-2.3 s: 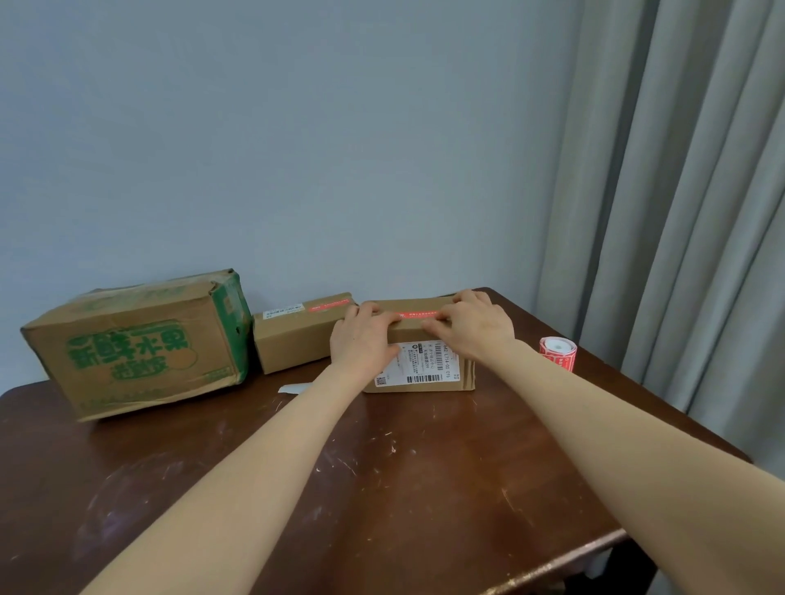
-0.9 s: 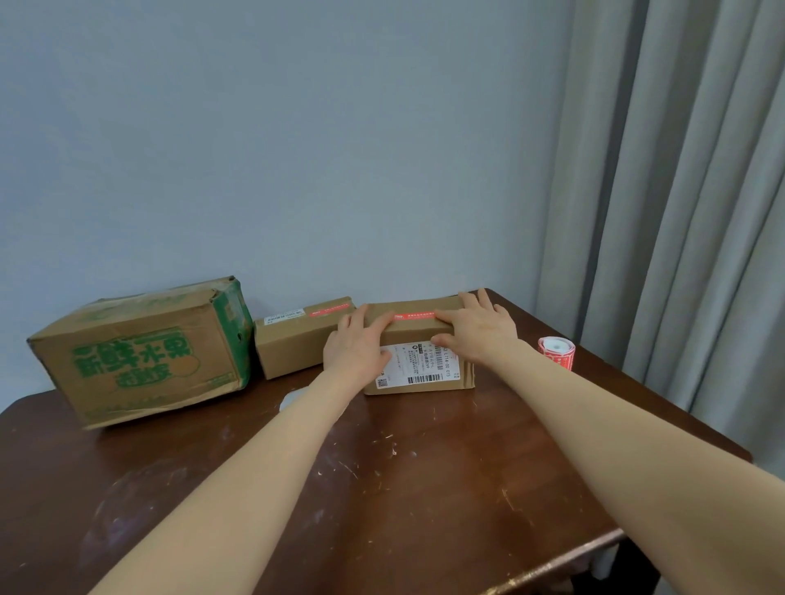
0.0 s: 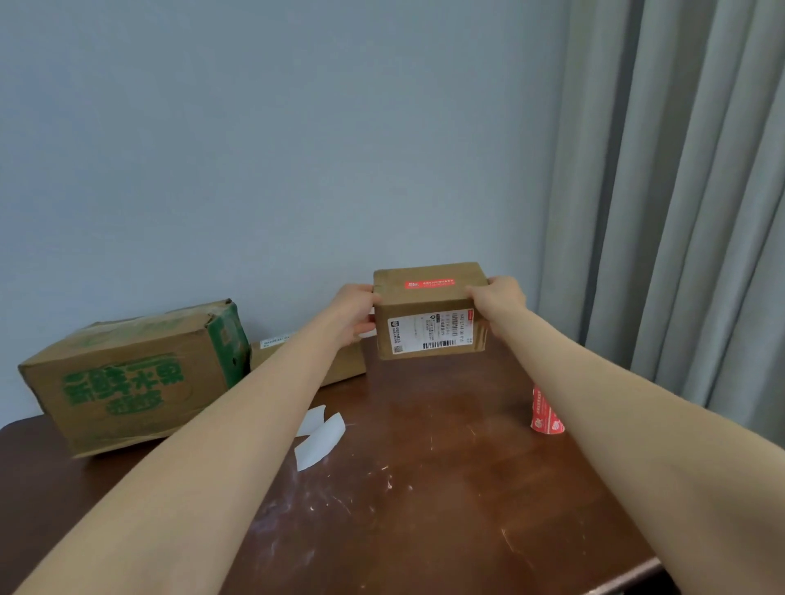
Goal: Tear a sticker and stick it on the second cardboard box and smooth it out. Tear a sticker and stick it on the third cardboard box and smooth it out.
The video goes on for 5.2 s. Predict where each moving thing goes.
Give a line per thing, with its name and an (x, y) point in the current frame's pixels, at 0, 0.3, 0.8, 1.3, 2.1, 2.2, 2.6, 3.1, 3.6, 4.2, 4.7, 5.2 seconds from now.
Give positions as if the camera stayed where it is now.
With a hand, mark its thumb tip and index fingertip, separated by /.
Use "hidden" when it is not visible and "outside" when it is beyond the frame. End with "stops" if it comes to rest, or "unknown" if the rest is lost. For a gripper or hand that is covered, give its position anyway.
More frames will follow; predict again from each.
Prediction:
small cardboard box with large shipping label: (429, 312) (427, 311) (409, 322) (412, 325) (420, 308) (421, 309) (420, 306) (415, 317) stops
white backing paper scraps: (318, 437) (318, 437) (318, 437) (318, 437) (318, 437) (318, 437) (318, 437) (318, 437) (318, 437) (281, 451) (410, 375) (412, 352)
left hand: (381, 306)/(388, 291) (386, 307)/(393, 300) (374, 313)/(378, 313) (379, 322)/(381, 317) (369, 279)/(373, 283) (369, 279)/(372, 283) (373, 312)/(382, 290) (398, 329)/(388, 326) (371, 339)/(370, 330) (331, 433)/(327, 438) (412, 390)/(418, 392) (402, 375)/(409, 388)
right hand: (469, 293)/(467, 297) (466, 300)/(461, 300) (430, 303)/(438, 301) (447, 317)/(445, 308) (452, 273)/(456, 277) (456, 272)/(460, 278) (456, 303)/(459, 298) (445, 331)/(448, 310) (429, 331)/(456, 324) (334, 435)/(332, 404) (430, 378)/(423, 374) (408, 375)/(410, 373)

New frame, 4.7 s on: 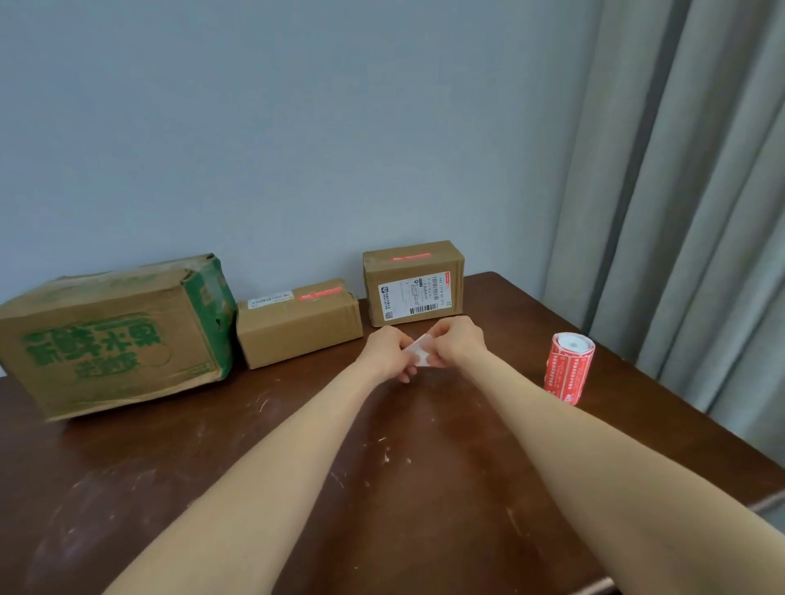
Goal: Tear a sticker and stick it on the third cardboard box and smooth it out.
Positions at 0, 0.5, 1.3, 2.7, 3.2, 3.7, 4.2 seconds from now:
large green-printed fruit box: (115, 336) (115, 336) (115, 336) (137, 334) (126, 348) (220, 374) (404, 326)
white backing paper scraps: (418, 351) (411, 343) (358, 323) (189, 280) (169, 285) (308, 274) (495, 246)
left hand: (413, 357)/(419, 359) (402, 340)/(409, 354) (284, 319)/(255, 300) (30, 288)/outside outside (95, 317)/(76, 345) (340, 273)/(314, 285)
right hand: (433, 345)/(426, 340) (409, 340)/(410, 338) (369, 321)/(365, 323) (206, 281)/(205, 290) (192, 293)/(181, 294) (316, 274)/(321, 285) (505, 257)/(507, 267)

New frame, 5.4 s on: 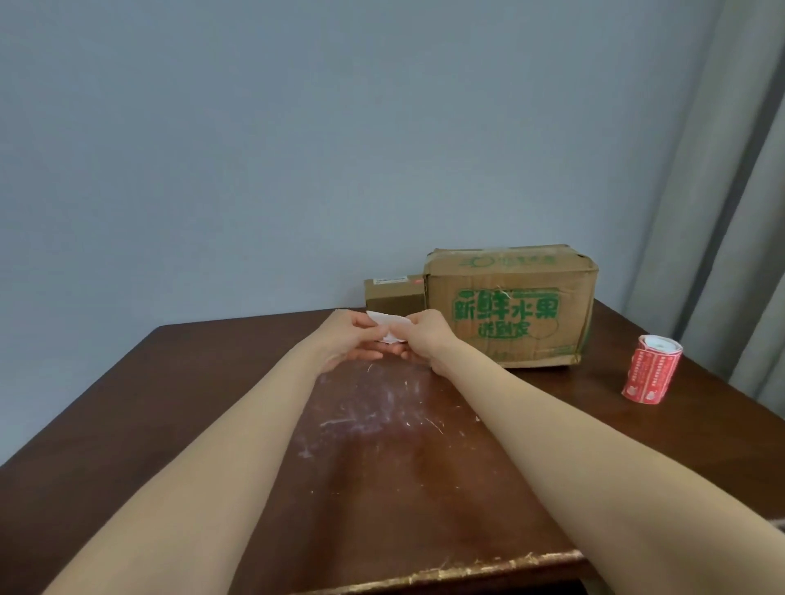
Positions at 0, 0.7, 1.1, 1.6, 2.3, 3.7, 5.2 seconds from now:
white backing paper scraps: (388, 325) (372, 357) (377, 362) stops
roll of red stickers: (651, 369) (651, 369) (651, 369) (651, 369) (653, 371) (641, 380) (641, 382)
left hand: (388, 331)/(389, 337) (343, 351)/(347, 345) (372, 299)/(367, 299) (602, 340)/(587, 323) (644, 365)/(630, 347) (627, 359)/(617, 352) (628, 346)/(622, 351)
right hand: (392, 329)/(390, 335) (398, 362)/(401, 358) (424, 350)/(430, 359) (635, 324)/(644, 300) (628, 360)/(622, 324) (623, 353)/(621, 352) (626, 349)/(619, 351)

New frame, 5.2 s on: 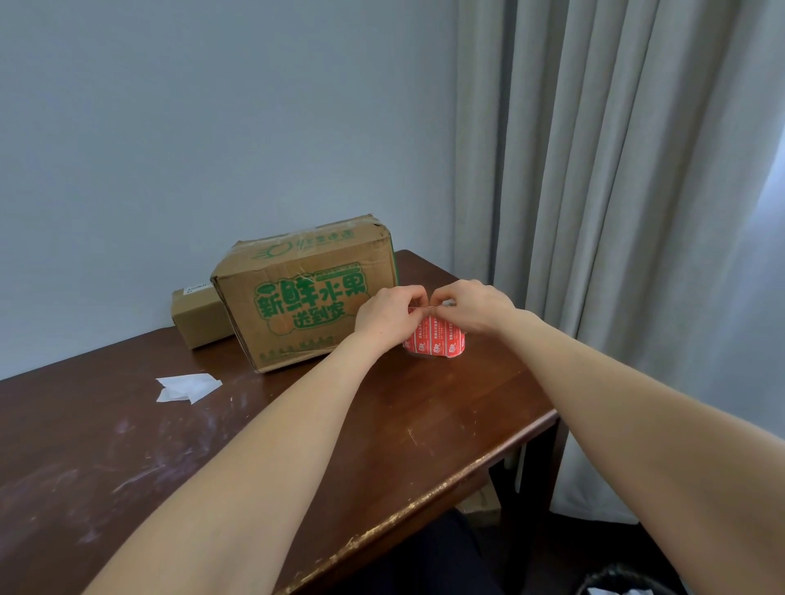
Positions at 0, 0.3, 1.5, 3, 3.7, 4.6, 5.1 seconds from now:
roll of red stickers: (442, 332) (441, 333) (445, 335) (447, 336) (449, 334) (461, 329) (472, 322)
red sticker strip with backing: hidden hidden hidden (418, 341) (419, 336) (409, 333) (409, 328)
left hand: (429, 302)/(426, 308) (428, 302)/(424, 309) (433, 321)/(427, 314) (431, 328)/(425, 325) (436, 340)/(422, 326) (415, 330)/(408, 328) (406, 324)/(406, 317)
right hand: (428, 305)/(427, 308) (430, 306)/(427, 314) (432, 311)/(432, 313) (432, 321)/(425, 313) (431, 321)/(427, 312) (449, 316)/(440, 304) (448, 324)/(462, 278)

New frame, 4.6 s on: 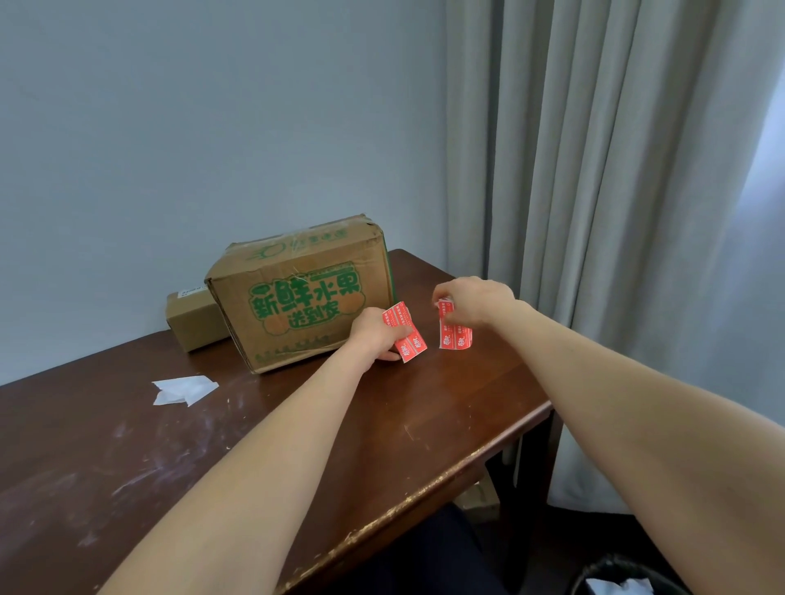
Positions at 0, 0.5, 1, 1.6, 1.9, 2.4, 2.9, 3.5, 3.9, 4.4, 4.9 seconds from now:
red sticker strip with backing: (404, 331) (403, 326) (396, 314) (338, 329) (326, 336) (340, 342) (343, 353) (339, 362) (348, 362) (370, 353) (374, 349)
left hand: (410, 327)/(403, 326) (401, 322)/(401, 315) (397, 311)/(389, 305) (342, 327)/(336, 325) (316, 349)/(310, 346) (320, 347)/(318, 345) (322, 353)/(322, 350) (327, 356)/(326, 352) (338, 352)/(336, 347) (358, 341)/(359, 335) (356, 334)/(357, 333)
right hand: (443, 313)/(434, 301) (442, 321)/(455, 275) (417, 288)/(452, 259) (343, 317)/(350, 320) (342, 336)/(343, 332) (344, 338)/(348, 334) (344, 344)/(355, 343) (328, 344)/(330, 344) (338, 339)/(341, 340) (361, 326)/(361, 333) (380, 314)/(375, 325)

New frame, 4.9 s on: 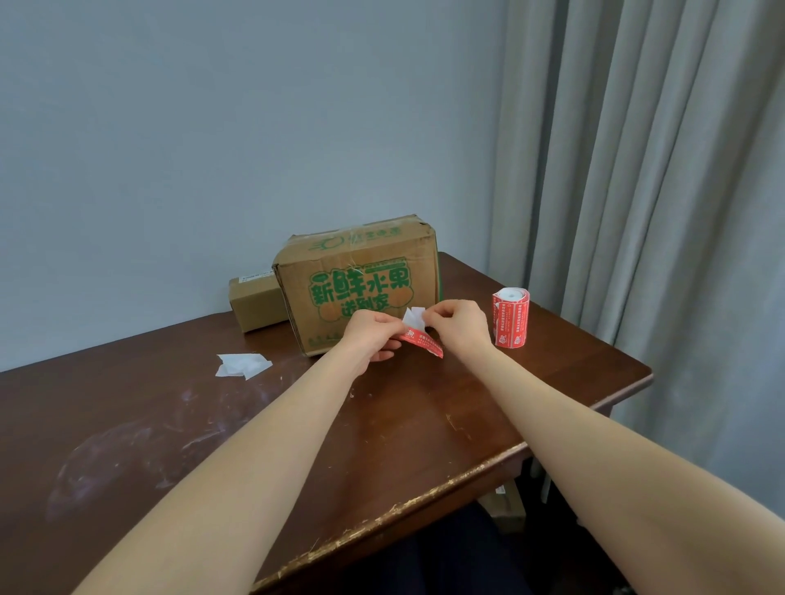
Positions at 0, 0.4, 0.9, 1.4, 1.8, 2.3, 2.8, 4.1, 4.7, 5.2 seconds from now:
red sticker strip with backing: (421, 341) (415, 340) (414, 363) stops
single red sticker: (415, 319) (429, 310) (436, 297) (422, 246) (408, 222) (386, 193) (369, 178) (347, 193) (350, 194) (345, 207)
left hand: (403, 326)/(404, 325) (394, 343)/(392, 341) (391, 353)/(387, 353) (397, 238)/(407, 252) (397, 204)/(395, 220) (362, 188)/(361, 191) (343, 173)/(346, 177) (325, 192)/(318, 200) (328, 200)/(323, 199) (321, 205)/(319, 214)
right hand: (428, 309)/(422, 319) (445, 292)/(440, 301) (450, 278)/(445, 285) (423, 231)/(428, 235) (405, 221)/(409, 218) (432, 185)/(436, 187) (402, 167)/(403, 187) (367, 184)/(372, 198) (370, 186)/(372, 198) (365, 200)/(380, 219)

